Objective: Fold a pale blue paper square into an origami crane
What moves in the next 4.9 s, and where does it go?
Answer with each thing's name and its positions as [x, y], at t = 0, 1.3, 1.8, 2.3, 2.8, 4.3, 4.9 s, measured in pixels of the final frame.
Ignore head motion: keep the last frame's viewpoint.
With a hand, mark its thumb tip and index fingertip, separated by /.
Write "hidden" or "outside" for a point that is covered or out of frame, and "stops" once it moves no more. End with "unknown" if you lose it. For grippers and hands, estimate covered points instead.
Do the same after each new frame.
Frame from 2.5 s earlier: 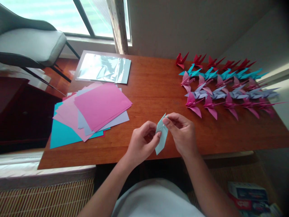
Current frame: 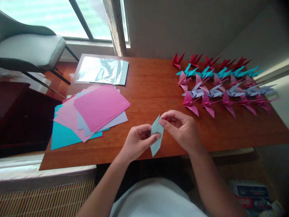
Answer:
pale blue folded paper: [157, 134] [157, 134] [155, 128] [160, 120] [163, 117] [157, 126] [151, 121]
left hand: [162, 137]/[158, 137] [162, 137]/[158, 137] [162, 132]/[156, 136] [161, 132]/[159, 136] [164, 137]/[161, 133] [162, 134]/[163, 136] [156, 125]/[159, 127]
right hand: [159, 122]/[161, 122] [161, 115]/[162, 118] [157, 119]/[159, 124] [159, 116]/[161, 120] [161, 113]/[162, 117] [159, 119]/[161, 112] [159, 123]/[155, 110]

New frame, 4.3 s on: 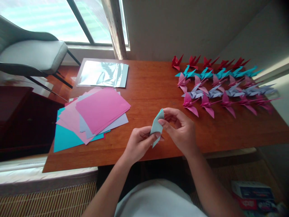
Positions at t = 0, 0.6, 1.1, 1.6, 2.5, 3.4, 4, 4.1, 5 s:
pale blue folded paper: [157, 127] [151, 122] [152, 123] [156, 124] [154, 126] [151, 125] [154, 125] [155, 125] [152, 124]
left hand: [162, 135]/[163, 137] [156, 127]/[159, 128] [157, 128]/[159, 131] [160, 132]/[162, 136] [154, 129]/[159, 131] [152, 126]/[160, 127] [158, 130]/[160, 130] [159, 130]/[160, 133] [155, 128]/[160, 130]
right hand: [159, 121]/[160, 113] [158, 124]/[155, 112] [158, 125]/[155, 120] [156, 126]/[156, 126] [156, 132]/[150, 132] [158, 126]/[153, 125] [159, 125]/[156, 123] [159, 127]/[156, 123] [158, 129]/[151, 128]

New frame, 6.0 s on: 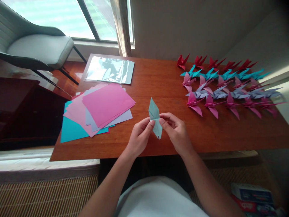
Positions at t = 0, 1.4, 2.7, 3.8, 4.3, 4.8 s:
pale blue folded paper: [155, 119] [159, 119] [161, 120] [165, 121] [163, 121] [162, 123]
left hand: [157, 121]/[162, 124] [162, 123]/[162, 126] [165, 127]/[160, 130] [155, 122]/[167, 131] [165, 128]/[166, 129] [164, 127]/[166, 130]
right hand: [159, 120]/[157, 119] [160, 122]/[161, 120] [163, 123]/[163, 123] [166, 122]/[167, 121] [164, 125]/[164, 124] [162, 124]/[155, 120]

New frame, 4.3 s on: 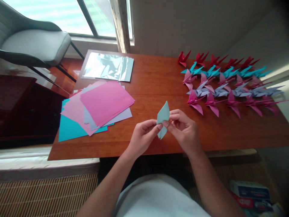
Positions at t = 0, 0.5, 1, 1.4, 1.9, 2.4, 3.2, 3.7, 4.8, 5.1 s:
pale blue folded paper: [163, 119] [162, 122] [161, 124] [160, 119] [161, 118] [161, 119] [161, 123] [161, 132] [160, 128] [160, 127]
left hand: [165, 126]/[166, 127] [164, 125]/[166, 129] [161, 124]/[165, 125] [160, 123]/[164, 123] [162, 124]/[165, 125] [160, 124]/[165, 123] [160, 123]/[164, 125] [160, 124]/[164, 123] [163, 124]/[164, 122] [162, 123]/[164, 121]
right hand: [164, 124]/[165, 123] [162, 123]/[155, 119] [162, 125]/[155, 120] [162, 122]/[158, 118] [164, 123]/[159, 120] [162, 124]/[161, 121] [161, 124]/[156, 120] [161, 127]/[154, 125] [165, 122]/[163, 120] [164, 122]/[163, 120]

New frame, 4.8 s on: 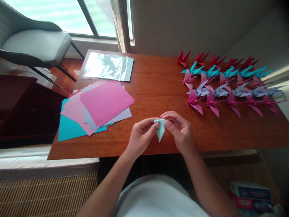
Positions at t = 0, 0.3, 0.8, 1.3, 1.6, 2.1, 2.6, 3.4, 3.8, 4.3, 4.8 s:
left hand: [163, 124]/[164, 122] [162, 123]/[164, 121] [159, 122]/[162, 121] [158, 121]/[161, 122] [162, 121]/[162, 122] [166, 127]/[162, 127] [166, 128]/[162, 129] [169, 130]/[163, 130] [168, 129]/[162, 129] [166, 127]/[163, 128] [169, 131]/[166, 130]
right hand: [165, 122]/[163, 120] [163, 122]/[162, 120] [162, 121]/[160, 120] [161, 121]/[160, 120] [162, 119]/[162, 119] [162, 118]/[162, 118] [159, 119]/[160, 120] [160, 118]/[158, 121] [158, 118]/[157, 120] [163, 116]/[163, 120] [163, 119]/[165, 124]

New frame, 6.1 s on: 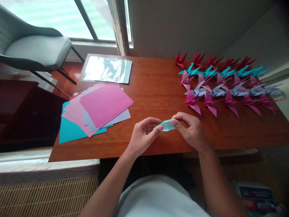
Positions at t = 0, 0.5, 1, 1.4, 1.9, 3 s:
pale blue folded paper: [167, 125] [163, 128] [161, 118] [154, 120] stops
left hand: [166, 128]/[163, 125] [165, 130]/[165, 130] [162, 126]/[159, 116] [158, 122]/[158, 122] [162, 125]/[160, 122] [163, 127]/[160, 122]
right hand: [171, 121]/[172, 125] [166, 125]/[168, 129] [169, 116]/[168, 119] [163, 120]/[162, 123] [164, 120]/[162, 119] [164, 122]/[159, 119]

